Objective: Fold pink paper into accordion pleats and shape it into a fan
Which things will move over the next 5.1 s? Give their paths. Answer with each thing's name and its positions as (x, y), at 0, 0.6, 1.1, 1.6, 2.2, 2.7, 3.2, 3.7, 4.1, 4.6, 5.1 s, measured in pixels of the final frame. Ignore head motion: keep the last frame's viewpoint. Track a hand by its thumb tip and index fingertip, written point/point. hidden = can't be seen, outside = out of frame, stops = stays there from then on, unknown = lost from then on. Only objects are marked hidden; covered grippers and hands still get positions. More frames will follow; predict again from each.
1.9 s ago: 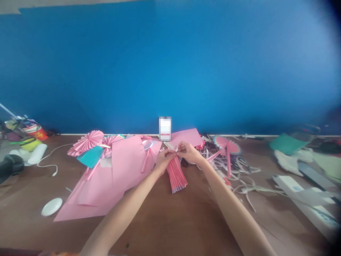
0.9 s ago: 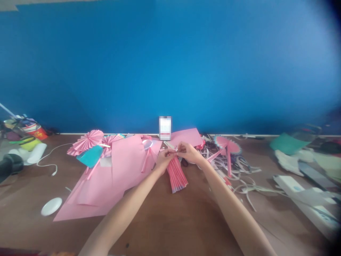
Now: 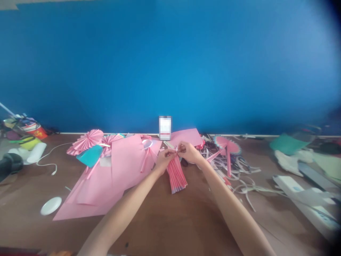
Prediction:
pink accordion-pleated paper: (176, 174) (176, 174) (176, 174) (176, 174) (174, 174) (184, 174) (185, 172) (187, 158) (187, 157) stops
left hand: (176, 154)/(176, 153) (176, 154)/(176, 153) (176, 153)/(176, 153) (176, 153)/(176, 153) (175, 152)/(175, 152) (179, 157)/(178, 153) (177, 153)/(175, 153) (176, 152)/(172, 150) (174, 151)/(175, 152) (172, 149)/(174, 153) (171, 148)/(173, 153)
right hand: (180, 154)/(179, 150) (179, 154)/(178, 149) (178, 154)/(178, 148) (179, 154)/(178, 149) (178, 153)/(176, 145) (174, 151)/(175, 147) (177, 151)/(176, 148) (179, 151)/(176, 151) (177, 150)/(173, 147) stops

